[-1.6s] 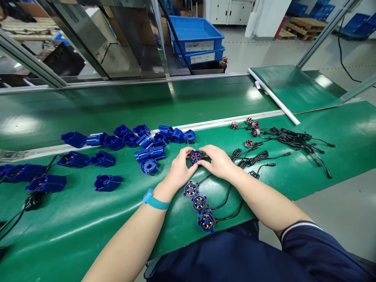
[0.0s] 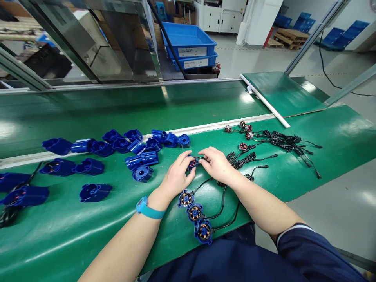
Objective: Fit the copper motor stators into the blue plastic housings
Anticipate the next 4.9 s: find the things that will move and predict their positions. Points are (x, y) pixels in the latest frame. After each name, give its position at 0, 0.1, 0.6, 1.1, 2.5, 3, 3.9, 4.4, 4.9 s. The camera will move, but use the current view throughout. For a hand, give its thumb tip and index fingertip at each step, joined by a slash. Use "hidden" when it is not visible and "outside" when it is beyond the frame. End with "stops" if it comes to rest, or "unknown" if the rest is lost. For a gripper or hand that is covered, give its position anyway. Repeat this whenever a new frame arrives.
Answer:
blue plastic housing: (192, 164) (193, 164) (194, 164) (195, 166) (194, 164) (193, 166) (186, 166) (192, 178) (191, 180)
copper motor stator with cable: (192, 163) (193, 163) (194, 164) (195, 165) (194, 164) (193, 165) (187, 165) (193, 176) (191, 180)
copper motor stator with cable: (243, 146) (243, 146) (243, 146) (243, 146) (243, 146) (243, 146) (243, 146) (268, 129) (304, 102)
left hand: (195, 168)/(196, 160) (195, 169)/(196, 160) (198, 170)/(197, 160) (198, 171)/(195, 162) (196, 169)/(192, 163) (197, 170)/(194, 163) (193, 169)/(194, 160) (196, 182)/(189, 181) (184, 142)/(192, 141)
right hand: (200, 160)/(198, 156) (199, 160)/(198, 159) (197, 163)/(195, 165) (198, 166)/(197, 165) (199, 168)/(192, 164) (195, 162)/(197, 164) (188, 176)/(193, 165) (239, 148)/(240, 145) (316, 96)/(305, 97)

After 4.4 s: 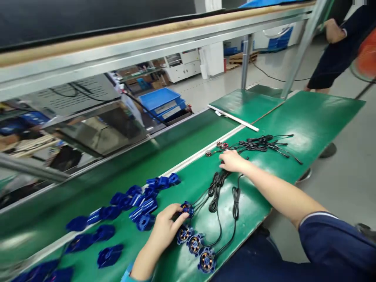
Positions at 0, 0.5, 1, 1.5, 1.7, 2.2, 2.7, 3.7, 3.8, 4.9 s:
blue plastic housing: (174, 179) (171, 176) (178, 191) (179, 188) (178, 187) (182, 188) (182, 186) (185, 190) stops
copper motor stator with cable: (230, 143) (240, 118) (190, 183) (188, 183) (190, 183) (189, 184) (192, 181) (182, 189) (183, 189) (181, 192)
left hand: (186, 213)/(182, 214) (171, 182)/(177, 177) (182, 192)/(177, 184) (179, 189)/(177, 181) (179, 190)/(175, 179) (185, 189)/(178, 181) (185, 190)/(176, 181) (187, 192)/(184, 182) (187, 193)/(184, 182) (191, 196)/(183, 189)
right hand: (219, 166)/(219, 163) (242, 113)/(240, 114) (186, 180)/(193, 179) (189, 189)/(187, 181) (189, 187)/(189, 181) (189, 189)/(187, 184) (190, 184)/(188, 180) (185, 190)/(180, 185) (185, 190)/(182, 186) (186, 188)/(191, 193)

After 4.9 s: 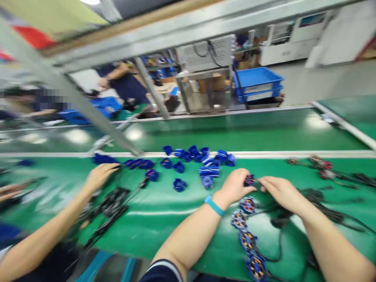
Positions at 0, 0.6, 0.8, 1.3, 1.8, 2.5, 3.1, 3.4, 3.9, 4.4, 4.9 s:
blue plastic housing: (249, 181) (248, 182) (259, 186) (257, 184) (254, 183) (252, 182) (251, 183) (252, 182) (251, 181) (253, 184) (255, 180)
copper motor stator with cable: (250, 180) (249, 182) (259, 185) (258, 183) (254, 183) (253, 181) (252, 182) (252, 181) (251, 181) (253, 183) (255, 179)
left hand: (257, 191)/(251, 179) (256, 189)/(256, 182) (260, 193)/(257, 184) (262, 194)/(256, 182) (258, 190)/(256, 178) (257, 189)/(254, 179) (257, 188)/(253, 180) (257, 188)/(253, 181) (258, 187)/(253, 180) (258, 187)/(254, 183) (254, 184)/(254, 177)
right hand: (260, 182)/(260, 189) (261, 176)/(256, 176) (261, 180)/(259, 179) (258, 180)/(264, 191) (257, 178)/(261, 189) (255, 179)/(259, 186) (254, 179)/(259, 187) (254, 179)/(258, 186) (254, 181)/(260, 188) (256, 179)/(256, 180) (252, 184)/(253, 176)

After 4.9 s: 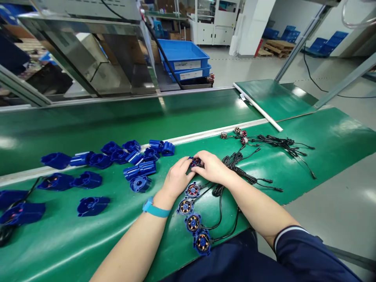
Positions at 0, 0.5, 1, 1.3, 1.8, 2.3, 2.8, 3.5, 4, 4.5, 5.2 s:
blue plastic housing: (195, 164) (193, 165) (193, 174) stops
copper motor stator with cable: (195, 163) (193, 165) (193, 173) stops
blue plastic housing: (140, 184) (140, 184) (140, 184) (140, 184) (148, 187) (188, 155) (183, 157) (188, 155) (191, 158) stops
copper motor stator with cable: (244, 140) (244, 140) (244, 140) (243, 137) (243, 129) (242, 117) (201, 158) (199, 152) (192, 157) stops
left hand: (194, 168)/(193, 161) (193, 170)/(192, 161) (197, 177)/(193, 175) (181, 181)/(174, 172) (153, 190)/(149, 179) (195, 157)/(187, 153) (192, 161)/(186, 149) (193, 161)/(188, 150) (193, 162)/(192, 151) (194, 162)/(190, 150) (192, 159)/(190, 155)
right hand: (192, 168)/(193, 160) (194, 175)/(195, 164) (196, 184)/(189, 172) (227, 143)/(227, 141) unknown

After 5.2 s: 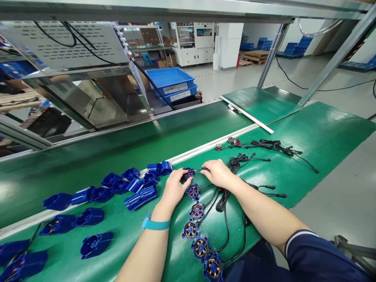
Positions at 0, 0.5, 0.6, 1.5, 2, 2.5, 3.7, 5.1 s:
right hand: (200, 172)/(201, 169) (197, 174)/(197, 175) (199, 175)/(198, 176) (197, 170)/(195, 169) (198, 172)/(201, 177) (195, 171)/(199, 174) (189, 175)/(197, 180) (192, 174)/(193, 174)

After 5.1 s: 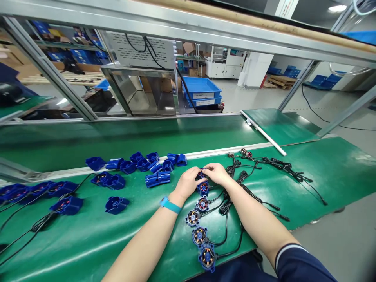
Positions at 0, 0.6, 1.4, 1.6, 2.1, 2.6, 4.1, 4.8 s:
blue plastic housing: (200, 175) (202, 177) (203, 177) (201, 177) (201, 179) (198, 182) stops
copper motor stator with cable: (200, 174) (202, 176) (203, 176) (201, 176) (201, 179) (198, 182) stops
blue plastic housing: (181, 160) (181, 160) (181, 160) (181, 160) (181, 160) (181, 160) (192, 164) (196, 166)
copper motor stator with cable: (243, 152) (243, 152) (243, 152) (243, 152) (243, 152) (242, 151) (208, 168) (210, 160)
left hand: (206, 179)/(203, 174) (207, 180)/(203, 177) (204, 179)/(203, 172) (203, 178)/(203, 172) (205, 182)/(202, 179) (200, 174)/(199, 177) (196, 168)/(196, 160) (201, 172)/(197, 160)
right hand: (203, 172)/(203, 173) (204, 173)/(204, 173) (197, 184)/(202, 174) (196, 184)/(202, 174) (219, 161)/(219, 159) (240, 153)/(243, 152) (205, 171)/(209, 169) (207, 164)/(208, 158)

